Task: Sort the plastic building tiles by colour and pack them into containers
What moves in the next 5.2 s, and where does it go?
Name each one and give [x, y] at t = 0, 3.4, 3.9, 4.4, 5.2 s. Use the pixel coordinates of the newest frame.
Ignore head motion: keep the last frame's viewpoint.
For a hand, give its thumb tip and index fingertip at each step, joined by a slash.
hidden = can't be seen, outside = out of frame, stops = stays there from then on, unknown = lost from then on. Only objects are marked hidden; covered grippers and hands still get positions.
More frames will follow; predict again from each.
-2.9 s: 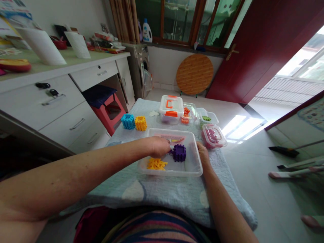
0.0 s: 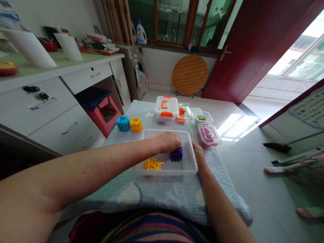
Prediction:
left hand: [176, 146]/[174, 148] [152, 161]/[155, 167] [149, 163]/[153, 165] [151, 161]/[155, 166] [151, 162]/[155, 169]

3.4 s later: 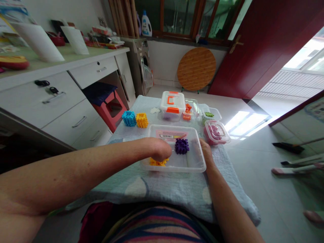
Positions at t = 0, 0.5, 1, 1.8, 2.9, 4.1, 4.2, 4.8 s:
yellow building tiles: [142, 117] [142, 117] [142, 117] [142, 117] [142, 117] [144, 115] [147, 110] hidden
left hand: [159, 157]/[161, 162] [156, 158]/[159, 161] [157, 157]/[161, 162] [157, 158]/[161, 165] [143, 113]/[149, 108] [141, 118]/[146, 112] [144, 116]/[148, 109] [164, 151]/[168, 149]

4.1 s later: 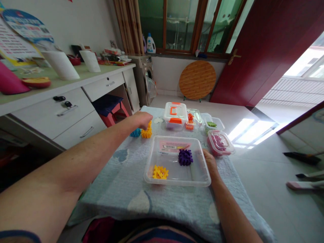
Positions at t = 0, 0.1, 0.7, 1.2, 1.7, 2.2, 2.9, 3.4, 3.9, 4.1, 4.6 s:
yellow building tiles: [148, 126] [151, 122] hidden hidden hidden hidden [162, 159] stops
left hand: [145, 129]/[150, 123] [148, 127]/[152, 120] [167, 162]/[171, 160] [166, 164]/[169, 165] [169, 163]/[169, 167] [166, 163]/[166, 167] [150, 118]/[157, 116] [144, 138]/[151, 132] [144, 139]/[151, 134] stops

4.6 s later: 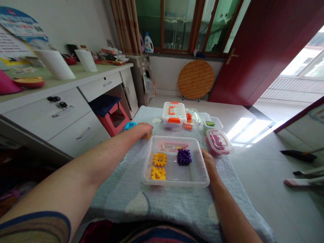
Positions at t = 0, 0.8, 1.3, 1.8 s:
yellow building tiles: [147, 135] [151, 128] [155, 133] [150, 134]
left hand: [141, 139]/[149, 135] [147, 131]/[152, 127] [149, 138]/[158, 132] [147, 141]/[152, 135]

